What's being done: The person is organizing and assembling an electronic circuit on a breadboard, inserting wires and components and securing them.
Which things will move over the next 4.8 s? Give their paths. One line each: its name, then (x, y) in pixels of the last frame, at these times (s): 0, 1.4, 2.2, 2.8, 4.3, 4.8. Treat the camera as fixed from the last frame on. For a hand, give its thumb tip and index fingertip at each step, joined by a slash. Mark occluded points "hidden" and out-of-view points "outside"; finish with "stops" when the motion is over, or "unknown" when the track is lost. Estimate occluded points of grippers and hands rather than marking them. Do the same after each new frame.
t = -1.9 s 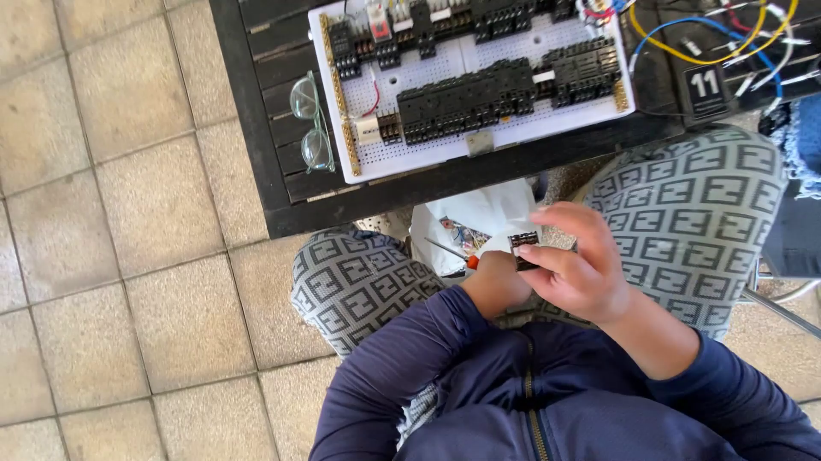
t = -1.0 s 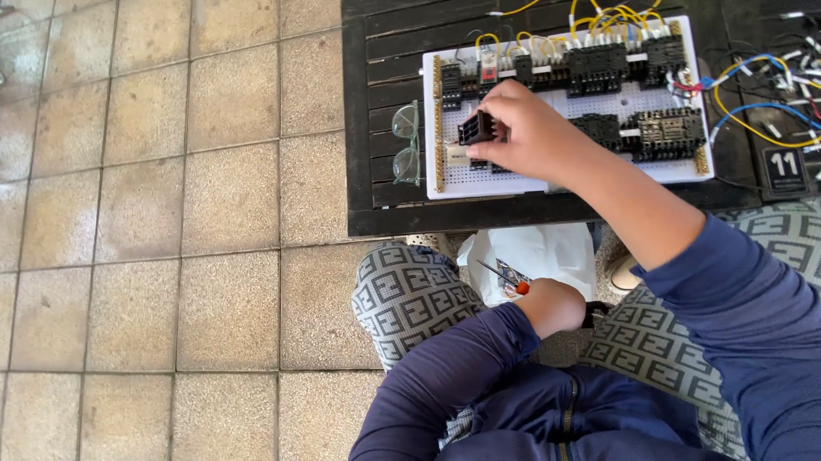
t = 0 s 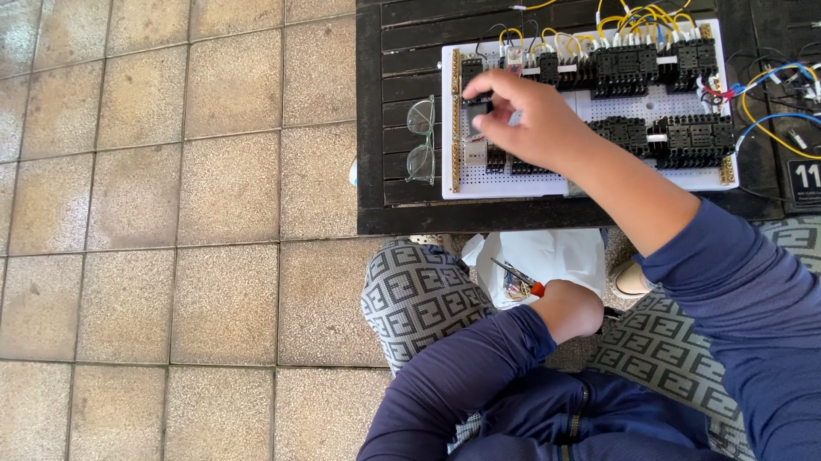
black terminal block: (478, 113) (511, 142) (535, 120) (538, 90) (481, 140) (478, 159)
left hand: (577, 318)/(578, 327) (583, 310)/(582, 318) (582, 307)/(560, 324) (582, 318)/(578, 325) (582, 318)/(572, 325) (573, 318)/(570, 326)
right hand: (479, 125)/(466, 101) (497, 157)/(501, 136) (501, 151)/(513, 116) (527, 111)/(536, 68) (468, 165)/(478, 136) (485, 171)/(482, 154)

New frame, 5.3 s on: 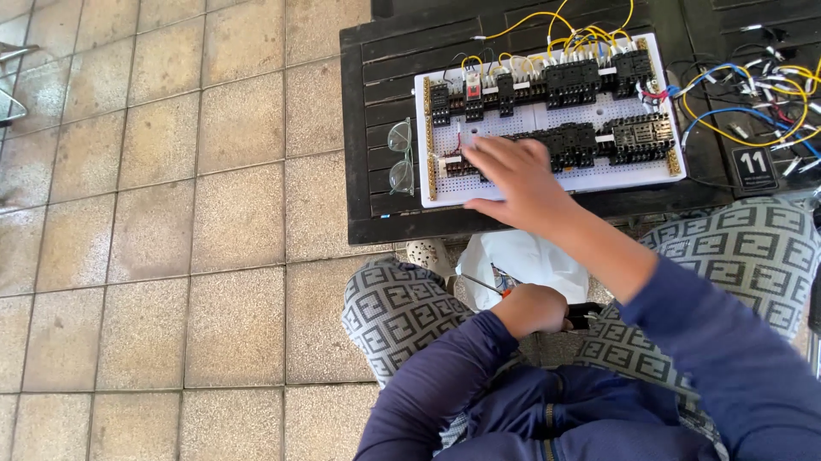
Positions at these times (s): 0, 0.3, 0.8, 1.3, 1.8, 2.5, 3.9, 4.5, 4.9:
orange and blue screwdriver: (502, 293) (484, 272) (539, 258) (534, 263) (521, 243) (496, 203) (425, 122) (427, 128) (430, 128)
short black wire with white ends: hidden (575, 285) (574, 228) (559, 235) (569, 270) (577, 256) (447, 212) stops
left hand: (572, 326)/(547, 326) (579, 290)/(561, 298) (549, 228)/(564, 239) (529, 221)/(549, 226) (573, 270)/(575, 298) (501, 212)/(514, 177) (430, 120)/(427, 80) (424, 119)/(423, 82) (430, 123)/(431, 85)
right hand: (468, 204)/(464, 153) (642, 190)/(639, 186) (583, 245)/(569, 219) (599, 216)/(585, 249) (567, 263)/(565, 259) (558, 220)/(559, 214) (450, 183)/(442, 184) stops

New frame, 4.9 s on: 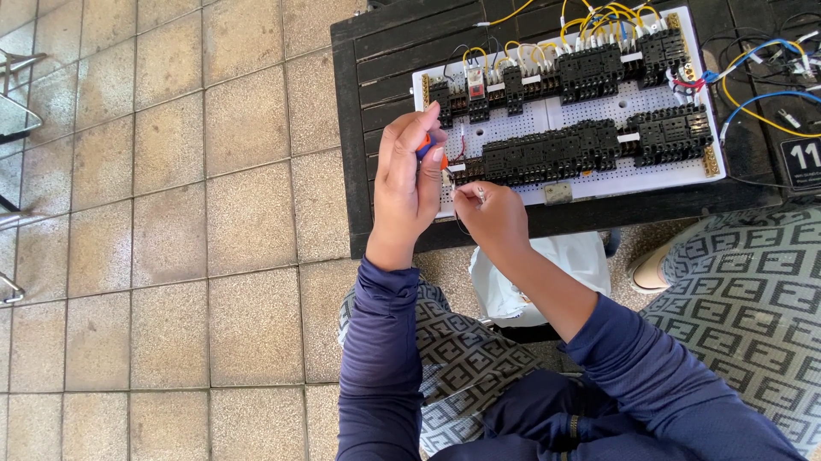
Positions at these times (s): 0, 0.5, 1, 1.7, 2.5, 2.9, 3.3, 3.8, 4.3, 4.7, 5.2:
left hand: (433, 146)/(431, 106) (445, 161)/(464, 120) (444, 154)/(465, 125) (474, 156)/(449, 158) (476, 147)/(470, 126) (465, 134)/(459, 113) (461, 133)/(457, 119) (467, 141)/(444, 118) (465, 137)/(447, 103) (439, 135)/(428, 92) (441, 135)/(428, 92)
right hand: (459, 197)/(452, 200) (457, 199)/(451, 203) (459, 199)/(452, 205) (456, 196)/(454, 210) (456, 197)/(455, 210) (457, 200)/(458, 219) (457, 199)/(456, 219) (457, 201)/(452, 207) (458, 199)/(457, 221) stops

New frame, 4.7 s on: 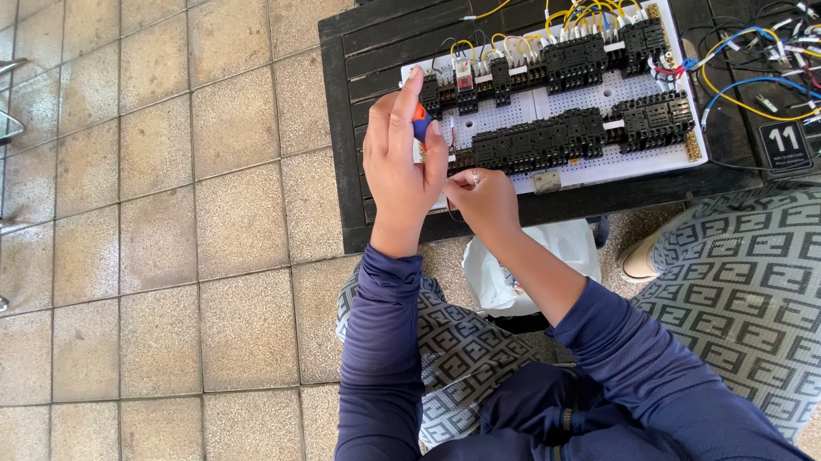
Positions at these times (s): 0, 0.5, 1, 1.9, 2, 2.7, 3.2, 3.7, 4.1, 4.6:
left hand: (429, 121)/(417, 77) (431, 121)/(417, 78) (437, 120)/(419, 80) (438, 124)/(422, 84) (437, 124)/(423, 84) (439, 125)/(424, 84) (439, 124)/(426, 85) (439, 124)/(422, 84) (421, 133)/(420, 89) (434, 132)/(436, 99)
right hand: (451, 189)/(447, 206) (450, 189)/(447, 204) (448, 184)/(447, 205) (450, 189)/(449, 207) (447, 186)/(448, 206) (451, 190)/(446, 205) (450, 187)/(444, 202) (443, 180)/(442, 195) stops

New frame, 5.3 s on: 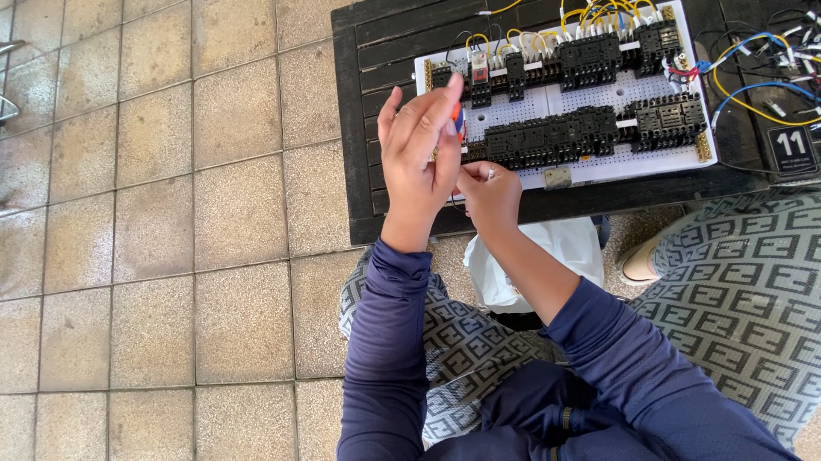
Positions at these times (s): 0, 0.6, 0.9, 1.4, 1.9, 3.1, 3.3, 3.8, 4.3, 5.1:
orange and blue screwdriver: (457, 122) (455, 126) (448, 118) (452, 124) (475, 132) (485, 141) (488, 143) (499, 120) (508, 144) (502, 146)
short black wire with white ends: (457, 207) (459, 207) (458, 206) (475, 207) (499, 194) (493, 194) (494, 191) hidden hidden hidden
left hand: (440, 121)/(455, 85) (481, 121)/(467, 96) (454, 113)/(454, 84) (466, 120)/(451, 85) (493, 136)/(476, 86) (493, 135)/(510, 99) (512, 131)/(498, 123) (513, 131)/(530, 113) (547, 139)/(506, 126) (525, 135)/(522, 115)
right hand: (453, 170)/(452, 181) (454, 170)/(453, 183) (453, 169)/(450, 180) (496, 204)/(492, 201) (523, 205)/(517, 191) (488, 195)/(494, 216) (489, 194)/(494, 214) (494, 197)/(502, 219) (499, 198)/(504, 217) (498, 193)/(504, 212)

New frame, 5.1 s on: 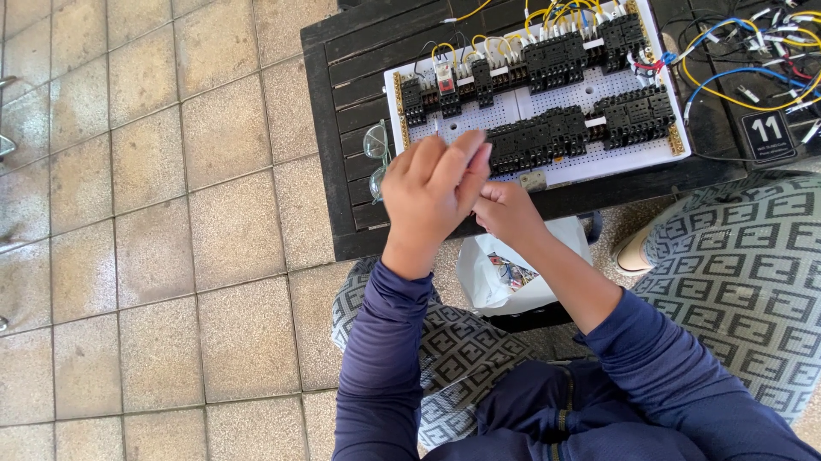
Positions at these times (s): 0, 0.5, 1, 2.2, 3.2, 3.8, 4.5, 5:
left hand: (483, 151)/(478, 132) (479, 150)/(463, 145) (484, 152)/(468, 132) (486, 144)/(474, 119) (468, 145)/(466, 111) (464, 157)/(455, 129) (428, 155)/(413, 130) (424, 158)/(418, 137)
right hand: (475, 201)/(481, 220) (470, 202)/(474, 217) (475, 201)/(479, 216) (472, 192)/(480, 216) (467, 195)/(468, 201) (588, 166)/(576, 171) outside outside

